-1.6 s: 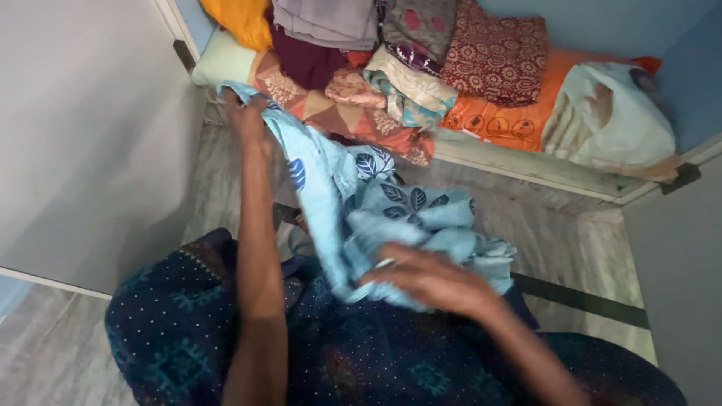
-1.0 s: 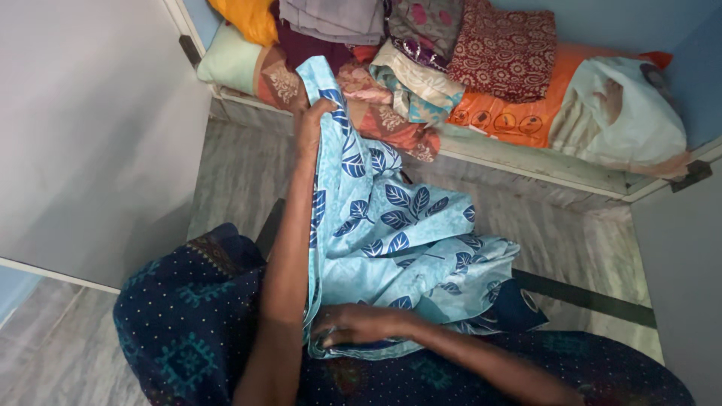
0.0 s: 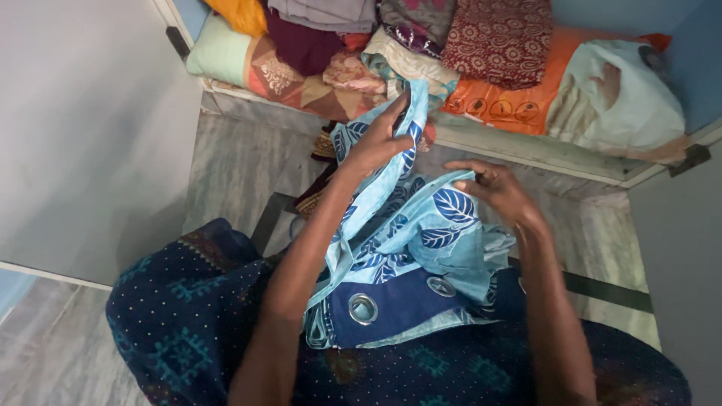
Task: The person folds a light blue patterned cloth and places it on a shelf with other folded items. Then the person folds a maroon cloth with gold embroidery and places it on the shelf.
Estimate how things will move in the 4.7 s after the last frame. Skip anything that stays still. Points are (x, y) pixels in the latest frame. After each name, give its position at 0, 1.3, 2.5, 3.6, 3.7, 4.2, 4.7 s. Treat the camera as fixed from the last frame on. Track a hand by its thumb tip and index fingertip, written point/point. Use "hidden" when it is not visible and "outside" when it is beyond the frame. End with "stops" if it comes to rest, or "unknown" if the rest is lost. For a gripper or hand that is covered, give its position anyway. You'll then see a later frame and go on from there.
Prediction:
light blue leaf-patterned curtain: (406, 242) (395, 237) (407, 241) (415, 248) (414, 248) (434, 232) (503, 203)
left hand: (409, 142)/(413, 89) (373, 122)/(362, 72) (405, 159)/(424, 105) (425, 200)/(466, 162) (426, 195)/(468, 159) (443, 170)/(473, 128) (412, 166)/(422, 149)
right hand: (454, 188)/(447, 169) (343, 343)/(340, 318) (468, 189)/(470, 168) (472, 187)/(477, 168) (471, 185)/(481, 154) (515, 161)/(530, 147) (643, 155)/(670, 146)

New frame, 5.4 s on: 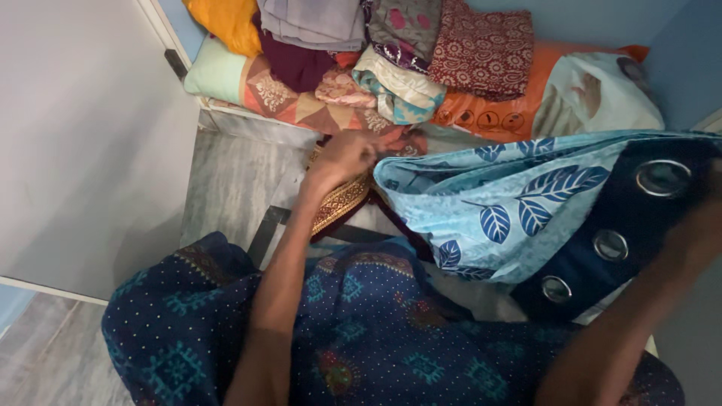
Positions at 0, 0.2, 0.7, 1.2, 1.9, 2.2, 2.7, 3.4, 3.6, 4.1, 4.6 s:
light blue leaf-patterned curtain: (547, 214) (547, 212) (547, 208) (551, 169) (553, 86) (540, 118) (502, 127) (495, 158) (490, 170) (484, 175) (515, 164)
left hand: (370, 157)/(380, 150) (409, 174)/(417, 158) (403, 212)/(412, 178) (362, 130)/(361, 127) (263, 42)/(256, 39) (239, 13)/(230, 10) outside outside (613, 2)/outside (611, 6)/outside (628, 38)/outside
right hand: (716, 182)/(701, 172) (703, 173)/(699, 168) (709, 168)/(704, 169) outside outside outside outside (679, 30)/(716, 30) (623, 19)/(655, 9) (605, 30)/(603, 8) (607, 46)/(631, 7)

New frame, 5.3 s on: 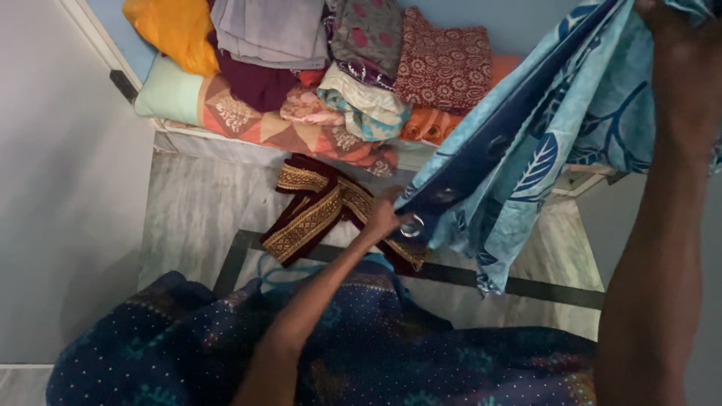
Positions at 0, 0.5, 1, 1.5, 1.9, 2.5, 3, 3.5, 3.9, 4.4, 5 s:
light blue leaf-patterned curtain: (541, 135) (524, 147) (550, 145) (508, 169) (458, 257) (454, 263) (441, 255) (452, 264) (441, 257) (441, 262) (449, 258)
left hand: (414, 214)/(404, 191) (439, 236)/(428, 208) (425, 215)/(404, 197) (360, 153)/(364, 137) (362, 241)/(373, 232) (453, 218)/(453, 195) (349, 212)/(337, 196) (383, 193)/(369, 181) (413, 221)/(408, 197) (360, 215)/(346, 192) (376, 213)/(363, 201)
right hand: (655, 37)/(667, 32) (592, 12)/(594, 19) (650, 34)/(672, 24) (643, 189)/(655, 180) (541, 328)/(528, 306) (452, 222)/(463, 204) (500, 263)/(527, 253) (431, 288)/(444, 262) (433, 267)/(444, 254) (530, 277)/(561, 295) (525, 283)/(522, 285)

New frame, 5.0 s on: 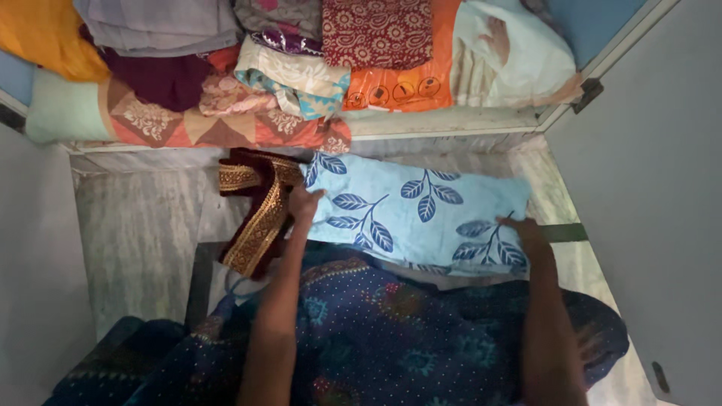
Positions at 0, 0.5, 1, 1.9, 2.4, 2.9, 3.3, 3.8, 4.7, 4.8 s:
light blue leaf-patterned curtain: (417, 214) (430, 206) (426, 209) (392, 200) (386, 198) (389, 203) (386, 200) (366, 190) stops
left hand: (331, 187)/(315, 178) (359, 177)/(341, 156) (440, 190)/(424, 165) (437, 182)/(416, 156) (450, 200)/(443, 173) (444, 207)/(413, 183) (457, 186)/(448, 171) (331, 185)/(320, 171) (335, 181)/(310, 160) (334, 185)/(305, 166)
right hand: (497, 219)/(494, 221) (517, 216)/(523, 223) (518, 213)/(531, 205) (402, 239)/(416, 208) (398, 253)/(402, 222) (482, 199)/(493, 193) (468, 191)/(474, 185) (367, 214)/(372, 188) (400, 197)/(404, 200) (399, 199)/(395, 199)

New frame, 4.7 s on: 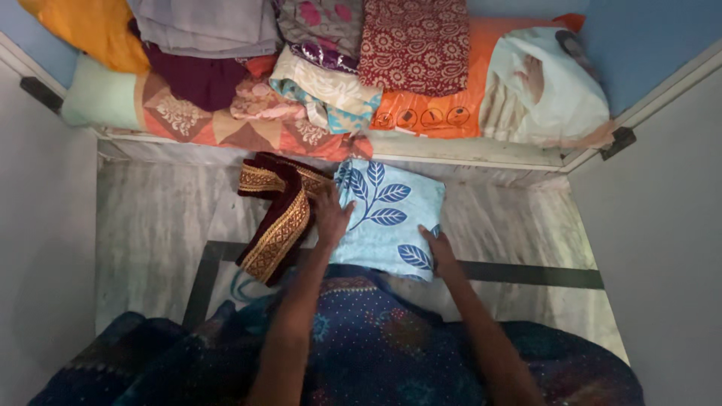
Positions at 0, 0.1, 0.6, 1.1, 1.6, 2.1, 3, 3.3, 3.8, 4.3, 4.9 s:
light blue leaf-patterned curtain: (388, 217) (390, 221) (508, 203) (436, 237) (430, 231) (418, 231) (431, 250) (431, 251) (420, 231) (413, 236) (423, 243)
left hand: (359, 204)/(338, 180) (357, 207)/(332, 184) (420, 216)/(405, 204) (387, 219)/(404, 230) (385, 223)/(387, 218) (391, 227)/(369, 200) (407, 245)/(400, 226) (397, 258)/(374, 237) (386, 236)/(380, 202) (356, 213)/(356, 210) (380, 224)/(376, 211)
right hand: (421, 229)/(424, 232) (420, 231)/(416, 230) (530, 207)/(536, 206) (392, 252)/(400, 234) (368, 218)/(373, 196) (456, 221)/(479, 212) (464, 247)/(496, 237) (452, 226)/(488, 207) (435, 215)/(470, 179) (436, 228)/(453, 208) (454, 236)/(447, 237)

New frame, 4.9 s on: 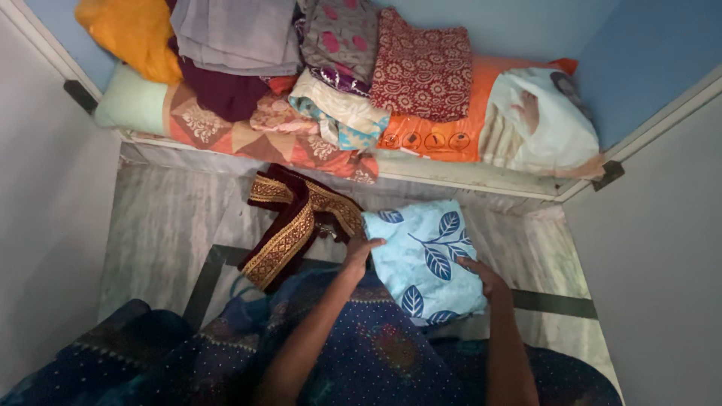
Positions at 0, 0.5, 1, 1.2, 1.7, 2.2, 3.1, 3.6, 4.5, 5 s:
light blue leaf-patterned curtain: (426, 262) (433, 257) (487, 226) (497, 220) (583, 68) (539, 73) (535, 77) (528, 84) stops
maroon cloth with gold embroidery: (300, 218) (300, 218) (300, 218) (300, 218) (300, 218) (300, 218) (300, 218) (300, 218) (367, 224) (433, 204)
left hand: (385, 240)/(382, 228) (410, 260)/(405, 243) (452, 256)/(450, 228) (460, 240)/(463, 221) (525, 79)/(514, 42) (491, 78)/(475, 54) (483, 125)/(494, 110) (421, 164)/(428, 138) (403, 231)/(402, 194) (366, 240)/(358, 208)
right hand: (457, 258)/(449, 258) (468, 248)/(460, 245) (530, 235)/(521, 222) (545, 230)/(540, 218) (634, 75)/(641, 62) (557, 82)/(577, 55) (536, 113)/(557, 92) (431, 224)/(439, 212) (476, 191)/(478, 171) (569, 192)/(579, 163)

